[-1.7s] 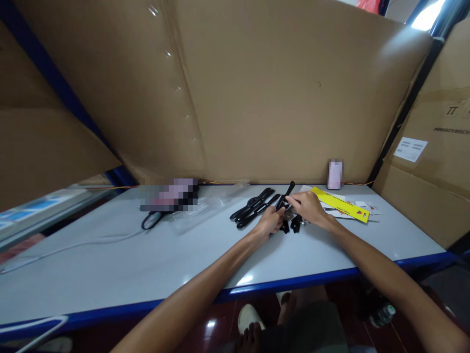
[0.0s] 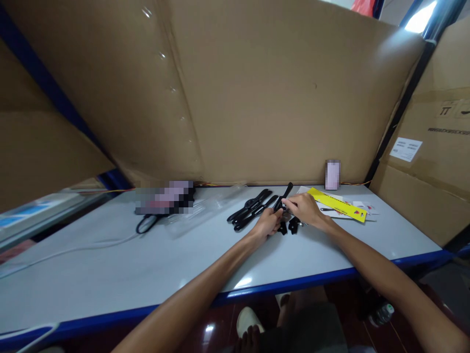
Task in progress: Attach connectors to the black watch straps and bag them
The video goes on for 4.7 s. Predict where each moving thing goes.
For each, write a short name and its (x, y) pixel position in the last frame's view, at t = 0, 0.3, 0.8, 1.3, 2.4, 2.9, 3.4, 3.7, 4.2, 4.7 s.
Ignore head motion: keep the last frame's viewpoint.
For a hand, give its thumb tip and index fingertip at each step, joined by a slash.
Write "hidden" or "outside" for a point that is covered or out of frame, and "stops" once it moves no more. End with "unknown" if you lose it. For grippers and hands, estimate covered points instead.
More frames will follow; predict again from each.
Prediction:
right hand: (282, 200)/(290, 212) (282, 200)/(289, 212) (284, 201)/(288, 208) (285, 194)/(289, 207) (283, 194)/(289, 206) (284, 194)/(289, 205) (284, 194)/(289, 205) (285, 192)/(290, 205) stops

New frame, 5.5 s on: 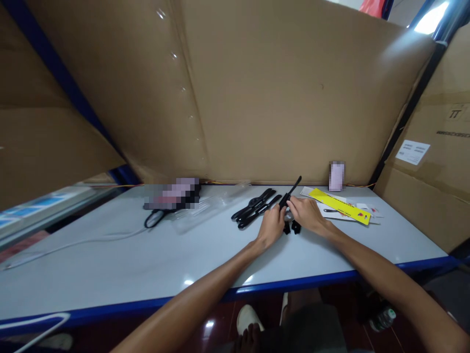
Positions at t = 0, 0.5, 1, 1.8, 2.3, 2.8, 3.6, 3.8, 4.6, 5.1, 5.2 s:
black watch strap: (285, 199) (285, 197) (287, 197) (283, 196) (286, 196) (283, 191) stops
left hand: (284, 208)/(285, 215) (287, 205)/(284, 215) (294, 201)/(287, 214) (284, 206)/(283, 212) (286, 207)/(284, 212) (290, 197)/(285, 209) (292, 199)/(286, 212) (292, 199)/(285, 212) (289, 194)/(284, 209) (292, 197)/(285, 211) (292, 197)/(284, 211)
right hand: (288, 203)/(290, 206) (287, 198)/(291, 209) (294, 189)/(294, 198) (286, 194)/(289, 208) (285, 201)/(291, 206) (291, 189)/(289, 196) (290, 190)/(289, 199) (290, 189)/(288, 198) (288, 192)/(286, 202) stops

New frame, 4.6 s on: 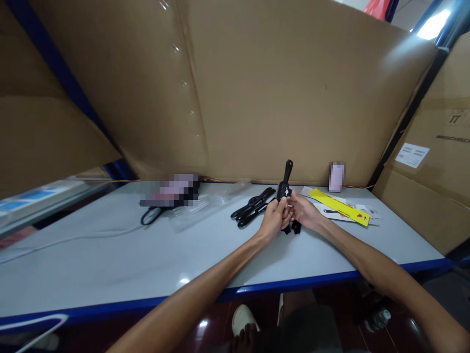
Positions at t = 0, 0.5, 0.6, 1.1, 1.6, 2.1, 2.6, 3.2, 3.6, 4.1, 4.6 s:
black watch strap: (283, 190) (286, 191) (286, 191) (284, 193) (289, 197) (290, 197) (288, 195) (283, 192) (283, 194) stops
right hand: (290, 192)/(286, 202) (291, 189)/(288, 201) (290, 189)/(288, 202) (286, 201)/(286, 197) (291, 193)/(292, 199) (291, 194)/(294, 201) (291, 192)/(292, 200) (287, 197)/(286, 207) (288, 199)/(283, 191) (288, 204)/(285, 199) (288, 203)/(288, 202)

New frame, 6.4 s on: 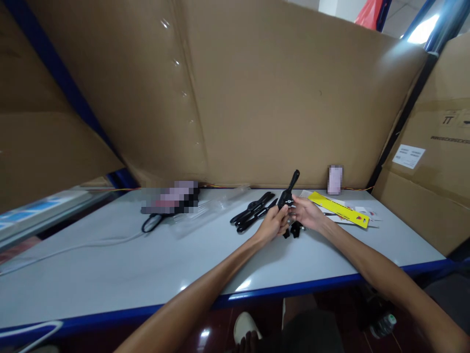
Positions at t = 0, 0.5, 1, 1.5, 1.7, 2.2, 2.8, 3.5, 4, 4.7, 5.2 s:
black watch strap: (286, 198) (286, 199) (286, 199) (286, 200) (285, 199) (280, 198) (284, 200) (268, 190) (295, 187) (303, 201) (299, 199)
black watch strap: (257, 216) (257, 216) (257, 216) (257, 216) (257, 216) (257, 216) (257, 216) (257, 216) (257, 216) (257, 216) (273, 209)
left hand: (292, 204)/(283, 217) (293, 204)/(285, 217) (295, 206)/(286, 217) (295, 206)/(286, 216) (295, 205)/(284, 216) (283, 206)/(282, 216) (286, 212)/(288, 213) (274, 193)/(276, 204) (271, 192)/(274, 202) (260, 210)/(258, 212) (264, 211)/(261, 212)

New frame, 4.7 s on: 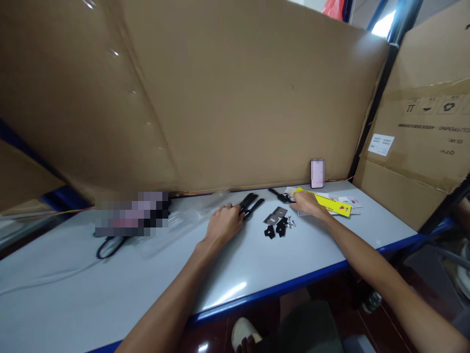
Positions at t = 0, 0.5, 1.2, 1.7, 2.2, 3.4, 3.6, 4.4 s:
black watch strap: (248, 212) (247, 212) (246, 213) (252, 218) hidden (258, 205) stops
small metal connector plate: (279, 212) (279, 212) (279, 212) (278, 206) (264, 203) (265, 210) (265, 204) (260, 203)
right hand: (292, 206)/(296, 207) (283, 213)/(285, 210) (279, 217)/(283, 212) (281, 209)/(286, 210) (268, 202)/(274, 207) (265, 204)/(274, 206) (265, 203)/(274, 206) (276, 195)/(277, 202)

